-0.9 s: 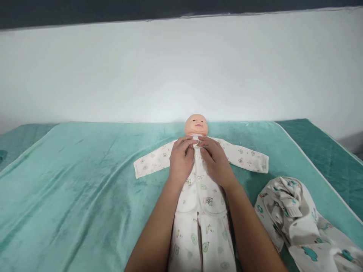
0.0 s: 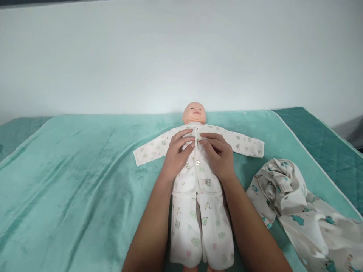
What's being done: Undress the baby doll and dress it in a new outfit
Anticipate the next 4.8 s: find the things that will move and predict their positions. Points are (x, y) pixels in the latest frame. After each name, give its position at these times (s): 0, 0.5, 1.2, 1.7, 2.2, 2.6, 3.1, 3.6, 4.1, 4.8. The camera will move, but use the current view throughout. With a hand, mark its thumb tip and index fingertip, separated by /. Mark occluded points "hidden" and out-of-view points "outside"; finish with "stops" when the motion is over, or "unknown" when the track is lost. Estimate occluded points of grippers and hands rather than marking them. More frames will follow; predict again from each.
left hand: (194, 143)/(198, 140) (196, 145)/(196, 141) (191, 148)/(201, 150) (199, 162)/(198, 163) (195, 162)/(197, 164) (194, 162)/(195, 163) (197, 161)/(197, 163) (200, 162)/(198, 163) (183, 143)/(181, 146) (139, 142)/(136, 141)
right hand: (205, 141)/(198, 143) (203, 144)/(196, 144) (207, 141)/(204, 153) (201, 152)/(201, 160) (201, 156)/(201, 162) (200, 163)/(199, 165) (199, 162)/(198, 162) (195, 160)/(200, 159) (194, 158)/(200, 158) (243, 135)/(244, 137)

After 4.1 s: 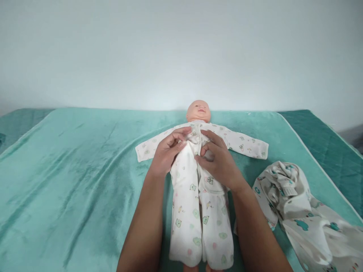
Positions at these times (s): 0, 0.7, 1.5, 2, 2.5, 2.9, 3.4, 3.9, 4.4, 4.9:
baby doll with white cloth body: (200, 159) (200, 159) (200, 159) (200, 158) (201, 159) (202, 160) (199, 163) (203, 164) (212, 164) (207, 163)
white pastel-print baby shirt: (199, 155) (200, 150) (201, 152) (201, 149) (202, 151) (202, 151) (173, 157) (172, 158) (177, 157) (174, 163)
left hand: (187, 141)/(185, 144) (142, 138)/(139, 137) (173, 133)/(178, 126) (179, 136)/(194, 127) (169, 141)/(181, 127) (166, 142)/(174, 129) (165, 133)/(166, 125) (159, 134)/(163, 126) (156, 142)/(155, 131) (175, 141)/(173, 131)
right hand: (197, 157)/(203, 157) (248, 136)/(249, 138) (224, 128)/(218, 127) (216, 139)/(206, 124) (221, 137)/(216, 129) (223, 139)/(216, 128) (175, 136)/(174, 133) (179, 135)/(178, 130) (193, 126)/(189, 121) (178, 137)/(176, 133)

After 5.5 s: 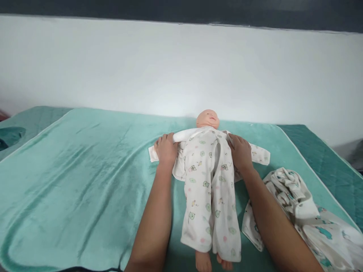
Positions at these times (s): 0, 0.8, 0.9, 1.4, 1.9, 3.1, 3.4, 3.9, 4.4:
white pastel-print baby shirt: (234, 155) (246, 162) (246, 161) (248, 158) (249, 159) (254, 160) (249, 160) stops
left hand: (176, 141)/(175, 135) (232, 142)/(231, 145) (233, 142)/(232, 143) (225, 141)/(226, 139) (229, 141)/(229, 141) (227, 140)/(227, 136) (195, 137)/(196, 132) (193, 140)/(190, 135) (203, 148)/(198, 149)
right hand: (230, 142)/(228, 135) (237, 141)/(234, 139) (237, 141)/(234, 139) (241, 141)/(237, 139) (244, 140)/(240, 141) (245, 137)/(241, 131) (223, 141)/(221, 134) (215, 145)/(212, 135) (210, 155)/(211, 138)

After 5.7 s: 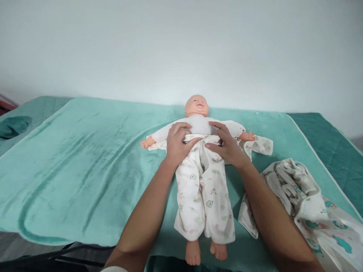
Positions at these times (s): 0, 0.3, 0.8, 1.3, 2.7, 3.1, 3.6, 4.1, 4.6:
white pastel-print baby pants: (202, 189) (202, 188) (201, 187) (203, 193) (204, 177) (203, 182) (207, 187) (202, 194) (204, 233)
left hand: (200, 138)/(189, 139) (186, 135)/(183, 141) (183, 138)/(182, 139) (181, 162)/(178, 166) (187, 160)/(186, 164) (184, 161)/(185, 161) (191, 190)/(189, 194) (192, 196)/(187, 201) (197, 257)/(188, 249)
right hand: (205, 145)/(215, 144) (224, 143)/(231, 151) (216, 159)/(215, 152) (217, 151)/(226, 156) (224, 148)/(225, 148) (222, 177)/(225, 176) (223, 177)/(224, 175) (212, 239)/(220, 200) (218, 263)/(229, 241)

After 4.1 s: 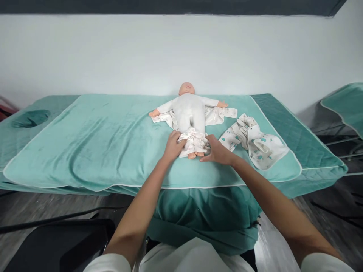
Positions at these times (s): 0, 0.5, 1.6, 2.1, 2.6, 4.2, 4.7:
baby doll with white cloth body: (189, 113) (189, 113) (189, 113) (189, 113) (189, 113) (123, 104) (127, 107)
white pastel-print baby shirt: (213, 116) (213, 116) (213, 116) (213, 116) (213, 116) (213, 116) (193, 117)
white pastel-print baby pants: (193, 144) (194, 158) (208, 164) (162, 142) stops
left hand: (185, 139)/(183, 142) (189, 151)/(185, 156) (160, 116)/(150, 115) (149, 81)/(150, 81) (156, 127)/(150, 120) (118, 107)/(121, 114) (164, 130)/(160, 131)
right hand: (199, 159)/(203, 140) (201, 158)/(208, 152) (240, 100)/(248, 104) (149, 72)/(179, 99) (177, 106)/(179, 108) (144, 91)/(150, 94) (189, 105)/(190, 105)

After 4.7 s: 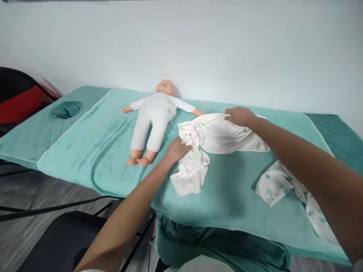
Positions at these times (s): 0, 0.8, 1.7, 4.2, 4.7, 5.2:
white pastel-print baby shirt: (227, 134) (295, 228) (124, 183) hidden hidden hidden
white pastel-print baby pants: (191, 162) (245, 228) (142, 191) hidden hidden hidden
white baby garment with teal prints: (292, 189) (292, 189) (292, 189) (292, 189) (316, 183) (275, 174)
left hand: (193, 148)/(187, 146) (231, 157)/(231, 144) (132, 175)/(118, 156) outside (256, 176)/(254, 177) (262, 176)/(254, 158)
right hand: (225, 119)/(226, 118) (262, 187)/(253, 164) (211, 180)/(202, 167) outside (320, 198)/(320, 192) (302, 186)/(293, 179)

